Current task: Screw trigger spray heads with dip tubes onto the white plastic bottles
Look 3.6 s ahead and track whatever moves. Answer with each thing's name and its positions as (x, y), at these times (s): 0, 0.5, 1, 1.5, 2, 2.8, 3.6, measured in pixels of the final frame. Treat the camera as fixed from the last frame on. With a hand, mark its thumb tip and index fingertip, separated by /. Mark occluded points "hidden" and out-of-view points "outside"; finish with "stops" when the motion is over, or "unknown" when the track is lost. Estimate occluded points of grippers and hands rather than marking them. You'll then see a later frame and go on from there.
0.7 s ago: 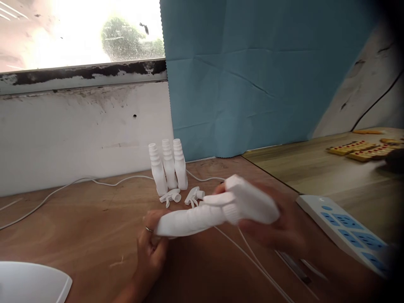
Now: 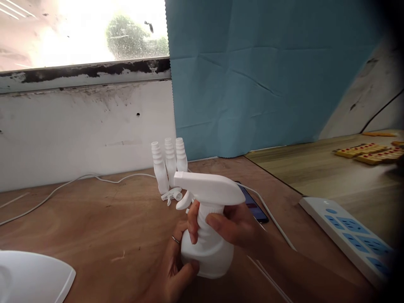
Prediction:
white plastic bottle: (207, 248) (209, 252) (210, 256) stops
white trigger spray head with dip tube: (208, 189) (212, 194) (216, 206) (214, 204) (215, 204) (214, 203) (210, 200)
left hand: (198, 258)/(197, 226) (212, 193)/(212, 183) (209, 208)/(211, 196) (208, 209)/(210, 198) (209, 211)/(211, 202) (208, 208)/(211, 197) (200, 207)/(194, 173)
right hand: (200, 225)/(203, 239) (209, 226)/(204, 241) (207, 239)/(201, 212) (210, 240)/(205, 210) (210, 234)/(207, 211) (212, 228)/(198, 214) (204, 235)/(187, 199)

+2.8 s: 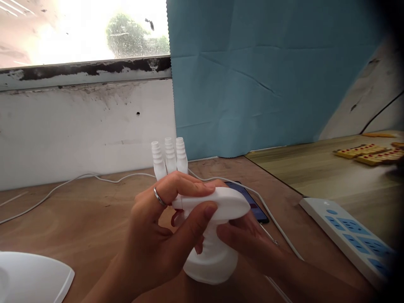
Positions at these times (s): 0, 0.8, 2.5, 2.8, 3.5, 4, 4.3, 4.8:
white trigger spray head: (172, 194) (172, 194) (172, 194) (172, 194) (172, 194) (172, 194) (173, 194) (179, 211)
left hand: (210, 209)/(214, 198) (201, 207)/(196, 173) unknown
right hand: (214, 229)/(199, 214) (205, 237)/(188, 200) (229, 230)/(220, 232) (225, 230)/(216, 223) (226, 231)/(214, 221) (228, 227)/(216, 224) (227, 225)/(223, 229) (227, 227)/(231, 236)

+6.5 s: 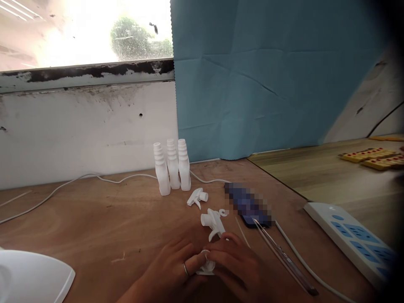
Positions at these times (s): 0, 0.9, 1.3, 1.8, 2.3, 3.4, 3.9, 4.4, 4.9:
white trigger spray head: (206, 263) (206, 263) (208, 262) (205, 260) (202, 255) (197, 246) stops
thin translucent dip tube: (275, 248) (275, 248) (275, 248) (275, 248) (268, 199) (218, 189) (217, 191) (220, 198) (205, 189)
left hand: (206, 280)/(211, 259) (206, 275)/(209, 262) (203, 270)/(204, 264) (201, 268)/(201, 264) (197, 260)/(200, 242) (192, 253)/(197, 236) (193, 254)/(198, 234) (192, 253)/(198, 232) (193, 255)/(191, 221)
right hand: (220, 265)/(202, 255) (215, 265)/(205, 266) (228, 251)/(212, 244) (258, 226)/(253, 225) (261, 206)/(253, 200) (205, 210)/(209, 225) (203, 215)/(204, 227) (199, 236)/(201, 244) (196, 237)/(196, 243)

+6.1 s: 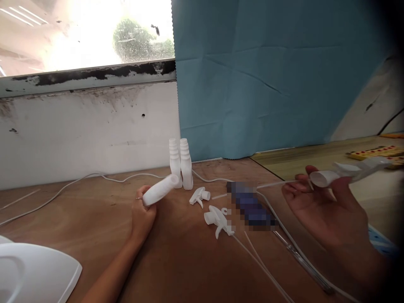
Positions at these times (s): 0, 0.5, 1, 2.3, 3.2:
white plastic bottle: (160, 190) (174, 203) (198, 214) (194, 226) (193, 225)
white trigger spray head: (347, 173) (336, 179) (270, 186) (193, 175) (193, 176)
thin translucent dip tube: (262, 187) (255, 190) (240, 201) hidden hidden
left hand: (153, 201)/(150, 188) (154, 208)/(158, 196) (179, 225)/(178, 210) (186, 172)/(185, 165) (182, 175)/(185, 176)
right hand: (334, 169)/(308, 171) (326, 177)/(292, 174) (257, 196)/(239, 187) (186, 190)/(185, 196) (182, 193)/(184, 185)

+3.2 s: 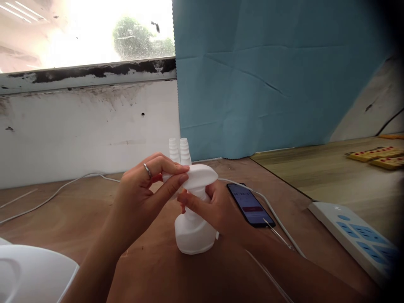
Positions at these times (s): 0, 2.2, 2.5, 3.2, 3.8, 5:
white trigger spray head: (221, 223) (221, 223) (219, 222) (194, 238) (201, 235) (200, 241)
small white ring gasket: hidden hidden hidden (219, 213) (219, 214) (200, 235)
right hand: (183, 194)/(185, 185) (239, 229)/(236, 234) (228, 234)/(219, 216) (210, 233)/(201, 228) (218, 212)/(219, 217) (207, 243)/(199, 248)

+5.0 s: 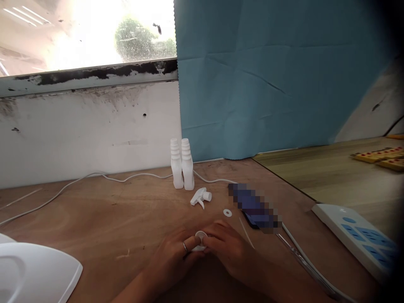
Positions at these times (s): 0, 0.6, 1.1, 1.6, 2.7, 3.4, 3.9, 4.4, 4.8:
white plastic bottle: (176, 164) (176, 164) (176, 164) (176, 164) (176, 164) (176, 164) (176, 164) (174, 166) (147, 187)
white trigger spray head: (200, 242) (202, 239) (200, 238) (201, 239) (201, 241) (199, 242) (218, 235) (258, 195) (280, 198)
thin translucent dip tube: hidden hidden (230, 268) (225, 274) (232, 227) (182, 212) (167, 262) (217, 154) (224, 181)
left hand: (201, 253)/(206, 245) (196, 250)/(202, 236) (195, 252)/(197, 230) (196, 252)/(200, 235) (200, 253)/(204, 229) (200, 252)/(203, 236) (185, 230)/(191, 211) (175, 184)/(170, 175) (140, 196)/(139, 186)
right hand: (208, 244)/(199, 249) (230, 234)/(217, 229) (225, 241)/(216, 246) (222, 246)/(222, 253) (211, 236)/(208, 247) (205, 235)/(206, 249) (217, 238)/(222, 232) (259, 195)/(259, 194) (274, 195)/(277, 196)

